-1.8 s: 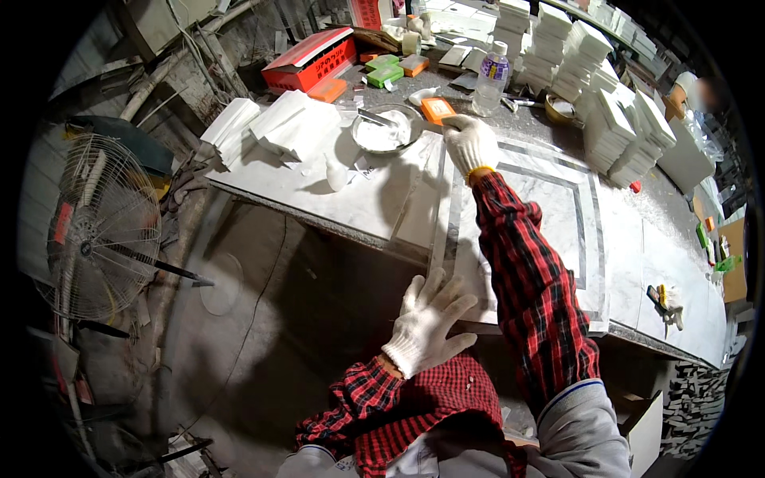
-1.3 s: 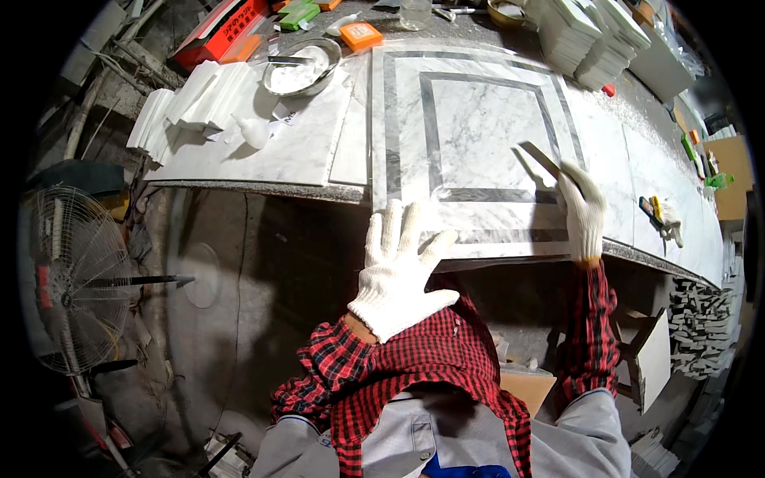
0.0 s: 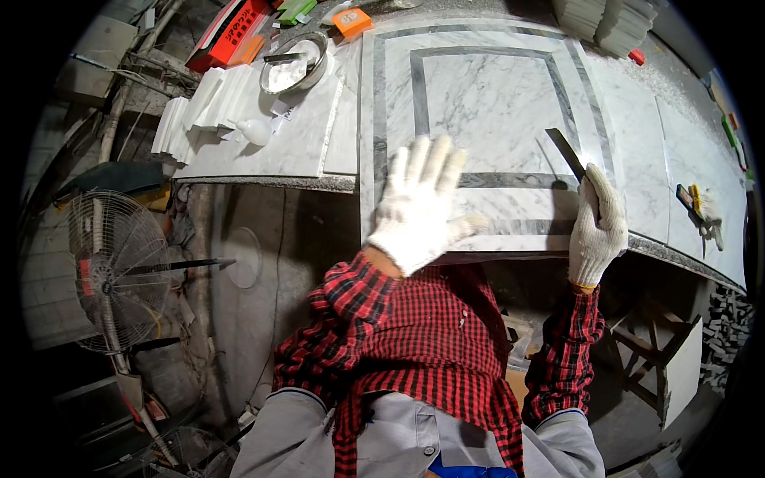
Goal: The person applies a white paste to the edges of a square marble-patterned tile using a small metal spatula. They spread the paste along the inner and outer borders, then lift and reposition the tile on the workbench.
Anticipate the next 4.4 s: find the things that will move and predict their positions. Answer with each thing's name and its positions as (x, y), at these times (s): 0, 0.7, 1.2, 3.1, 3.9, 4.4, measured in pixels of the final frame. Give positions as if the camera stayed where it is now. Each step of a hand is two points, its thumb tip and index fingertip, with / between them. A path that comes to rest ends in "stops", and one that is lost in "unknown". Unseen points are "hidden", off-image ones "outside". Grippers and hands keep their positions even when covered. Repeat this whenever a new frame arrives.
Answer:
thin metal spatula blade: (567, 154) (566, 154) (567, 152) (590, 204) (504, 223) (439, 255)
left hand: (480, 223)/(458, 150) (530, 232)/(519, 160) (507, 207)/(507, 152) (502, 265)/(532, 197) (447, 242)/(447, 211) (445, 262)/(446, 281)
right hand: (589, 185)/(592, 167) (589, 184)/(593, 166) (589, 181)/(591, 165) (601, 240)/(608, 223) (525, 265)/(531, 240) (461, 278)/(461, 254)

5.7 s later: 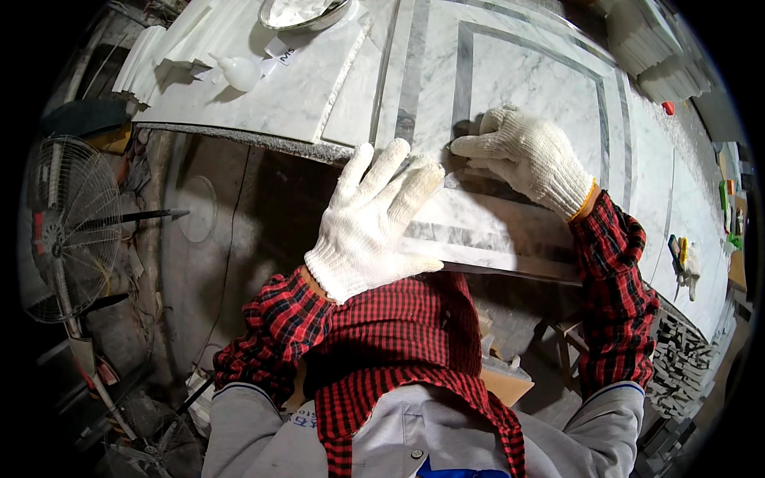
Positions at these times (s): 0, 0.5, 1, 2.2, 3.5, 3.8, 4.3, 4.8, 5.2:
thin metal spatula blade: hidden hidden hidden (418, 250) (439, 203) (470, 203) (483, 182) (482, 180) (430, 162)
left hand: (429, 261)/(439, 167) (434, 261)/(445, 175) (432, 258)/(444, 173) (431, 267)/(430, 257) (440, 233)/(429, 223) (411, 230)/(404, 228) (400, 198)/(395, 154) stops
right hand: (477, 164)/(460, 149) (479, 165)/(460, 152) (481, 166)/(463, 150) (454, 282)/(453, 261) (449, 257)/(463, 215) (478, 243)/(488, 208) (480, 213)/(497, 187) (470, 211)/(493, 186) (432, 200)/(449, 163)

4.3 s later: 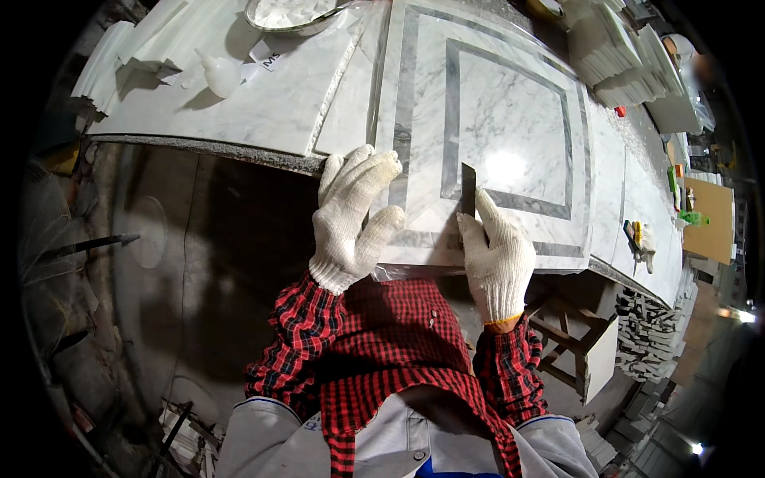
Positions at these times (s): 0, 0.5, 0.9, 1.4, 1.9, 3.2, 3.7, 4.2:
thin metal spatula blade: (467, 190) (466, 188) (420, 173) (446, 250) (422, 293) (574, 197) (573, 195) (579, 204)
left hand: (401, 210)/(392, 166) (396, 206)/(393, 164) (396, 206)/(395, 165) (440, 270)/(418, 211) (418, 308)/(413, 297) (435, 229)/(473, 171) (431, 229)/(469, 190) (333, 185)/(336, 149)
right hand: (467, 218)/(480, 193) (458, 217)/(475, 193) (424, 209)/(438, 173) (443, 311)/(464, 262) (435, 319)/(446, 294) (567, 221)/(570, 217) (566, 220)/(569, 217) (573, 226)/(574, 224)

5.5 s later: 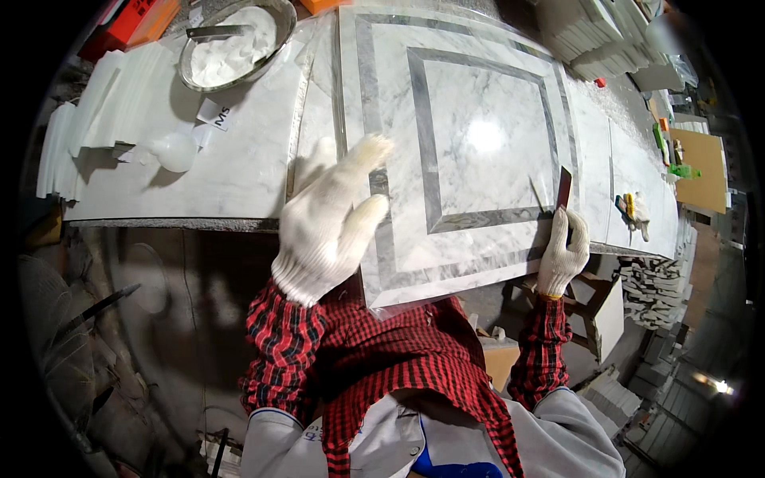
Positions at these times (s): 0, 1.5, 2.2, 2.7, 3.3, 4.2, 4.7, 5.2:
thin metal spatula blade: (563, 189) (556, 238) (557, 193) (498, 195) (517, 233) (492, 237) (365, 77) (450, 87)
left hand: (369, 199)/(375, 145) (284, 264)/(264, 235) (444, 263)/(457, 209) (459, 271)/(457, 201) (482, 278)/(502, 244) (458, 282)/(453, 223) (303, 321)/(268, 296) (339, 322)/(321, 296)
right hand: (561, 213)/(563, 212) (564, 261)/(558, 254) (576, 219)/(559, 201) (524, 218)/(505, 200) (548, 231)/(537, 228) (522, 231)/(511, 232) (400, 70)/(389, 79) (498, 96)/(480, 82)

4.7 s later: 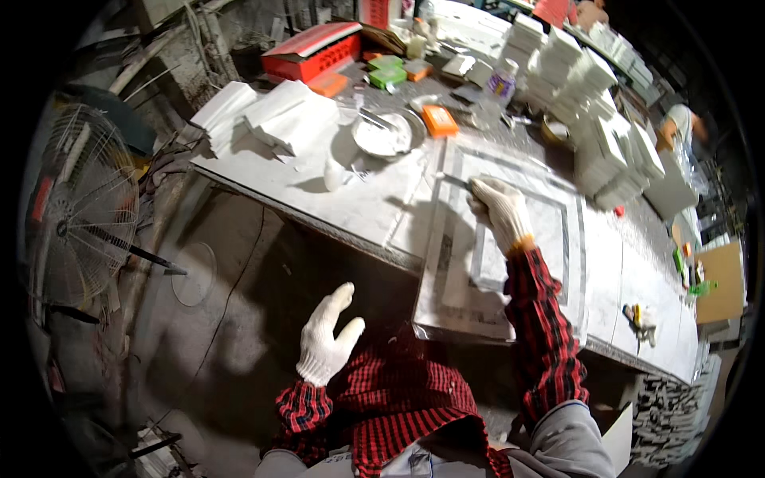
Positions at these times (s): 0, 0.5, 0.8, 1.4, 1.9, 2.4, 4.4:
thin metal spatula blade: (458, 182) (502, 198) (570, 304) (593, 367) (549, 348) (555, 354) (565, 305)
left hand: (360, 321)/(349, 287) (388, 331)/(388, 299) (467, 353)/(478, 295) (515, 404)/(524, 389) (519, 381)/(528, 368) (441, 345)/(435, 298) (429, 317)/(431, 298)
right hand: (477, 182)/(470, 187) (527, 205)/(520, 199) (584, 320)/(581, 313) (595, 385)/(596, 376) (557, 368)/(557, 356) (560, 375)/(562, 361) (570, 326)/(573, 315)

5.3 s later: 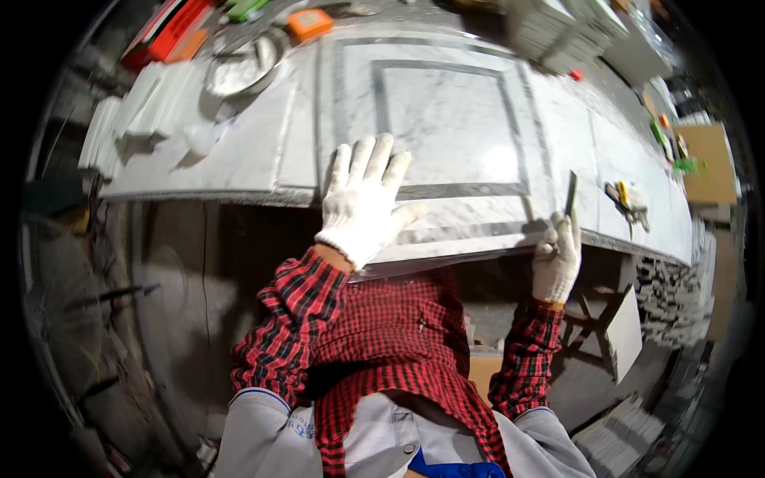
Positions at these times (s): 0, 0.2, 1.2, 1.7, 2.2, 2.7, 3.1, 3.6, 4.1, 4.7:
square marble tile with grey borders: (445, 127) (445, 127) (445, 127) (445, 127) (450, 126) (449, 129) (457, 168) (472, 151) (464, 162) (460, 172)
thin metal spatula blade: (570, 194) (586, 221) (593, 282) (578, 269) (585, 209) (581, 209) (571, 267) (575, 265) (572, 256) (568, 261)
left hand: (416, 207)/(402, 151) (506, 284)/(517, 236) (544, 291)/(560, 261) (422, 281)/(419, 265) (311, 220)/(340, 209) (342, 225)/(341, 208) (337, 250)/(339, 230) (343, 208)/(352, 196) (328, 202)/(315, 173) (429, 129)/(431, 91)
right hand: (567, 222)/(567, 208) (580, 245)/(581, 232) (584, 300)/(586, 291) (572, 288)/(572, 276) (574, 229)/(578, 222) (572, 229)/(574, 221) (564, 288)/(564, 276) (566, 286)/(569, 275) (566, 274)/(565, 266) (563, 278)/(561, 270)

